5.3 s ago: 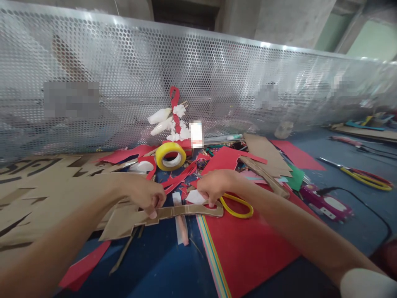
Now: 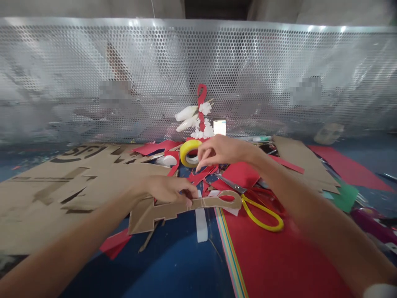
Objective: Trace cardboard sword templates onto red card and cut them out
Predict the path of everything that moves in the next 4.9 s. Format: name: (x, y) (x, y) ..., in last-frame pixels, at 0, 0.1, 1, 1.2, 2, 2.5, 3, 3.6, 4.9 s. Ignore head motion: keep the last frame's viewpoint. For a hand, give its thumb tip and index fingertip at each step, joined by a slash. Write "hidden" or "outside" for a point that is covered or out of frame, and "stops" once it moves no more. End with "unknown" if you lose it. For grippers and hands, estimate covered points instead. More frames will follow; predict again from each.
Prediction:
left hand: (191, 207)/(194, 210) (192, 206)/(195, 209) (181, 209)/(183, 208) (179, 209)/(179, 208) (179, 210)/(178, 211) (168, 213)/(165, 211) (177, 215)/(175, 213) (178, 205)/(182, 203) (183, 208)/(190, 205)
right hand: (203, 165)/(204, 166) (203, 155)/(207, 156) (215, 196)/(220, 188) (215, 196)/(220, 187) (215, 201)/(218, 179) (225, 200)/(221, 195) (237, 214)/(231, 203) (233, 207)/(233, 201) (234, 211)/(230, 202)

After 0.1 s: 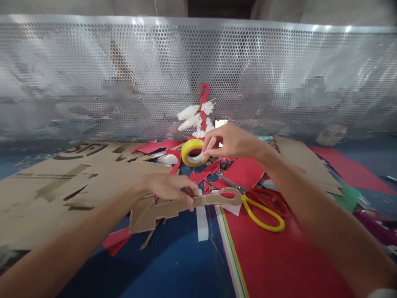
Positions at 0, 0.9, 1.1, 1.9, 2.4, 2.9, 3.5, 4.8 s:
left hand: (194, 205)/(196, 208) (183, 208)/(185, 207) (180, 208)/(181, 207) (181, 209)/(179, 210) (170, 212)/(167, 209) (178, 214)/(176, 212) (179, 204)/(184, 202) (185, 206)/(192, 204)
right hand: (206, 154)/(210, 155) (217, 195)/(221, 187) (217, 196)/(222, 187) (217, 200)/(220, 179) (227, 200)/(222, 195) (238, 214)/(232, 203) (235, 207)/(235, 201) (235, 211)/(232, 202)

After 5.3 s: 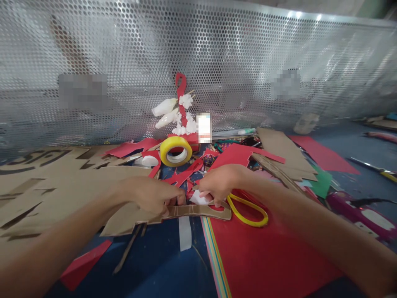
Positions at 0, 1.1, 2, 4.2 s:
brown cardboard sword template: (171, 213) (187, 210) (172, 212) (197, 211)
left hand: (162, 214)/(177, 212) (186, 217)/(184, 211) (167, 218)/(166, 215) (173, 213)/(216, 212)
right hand: (220, 207)/(216, 203) (220, 208)/(217, 202) (220, 210)/(216, 202) (214, 163)/(225, 192)

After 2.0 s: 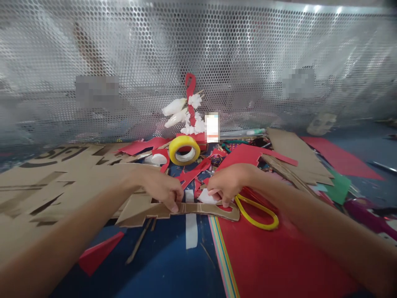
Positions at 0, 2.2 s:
brown cardboard sword template: (180, 209) (205, 210)
left hand: (176, 214)/(174, 212) (182, 210)/(225, 212)
right hand: (227, 209)/(224, 202) (224, 162)/(234, 192)

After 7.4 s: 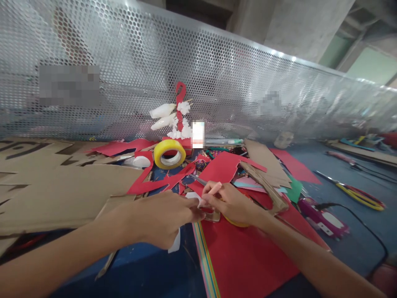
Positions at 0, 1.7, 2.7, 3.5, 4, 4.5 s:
brown cardboard sword template: (203, 214) hidden (175, 182) (145, 195) stops
red card sword cutout: hidden hidden (171, 216) (170, 188) (187, 170) (185, 173)
pink pencil: (212, 192) (212, 203) (216, 173) (184, 220) (177, 218) (177, 218)
right hand: (203, 195)/(206, 206) (211, 205)/(202, 205) (217, 182)/(209, 178) (185, 203)/(184, 201) (186, 174)/(186, 173) (191, 183)/(187, 188)

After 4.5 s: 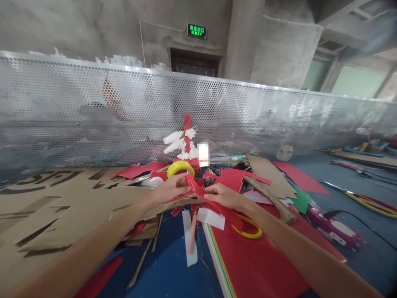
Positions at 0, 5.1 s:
red card sword cutout: (197, 188) (187, 172)
yellow-handled scissors: (244, 226) (227, 208)
left hand: (194, 188)/(195, 184) (193, 173)/(192, 175)
right hand: (203, 196)/(200, 202) (215, 201)/(211, 203)

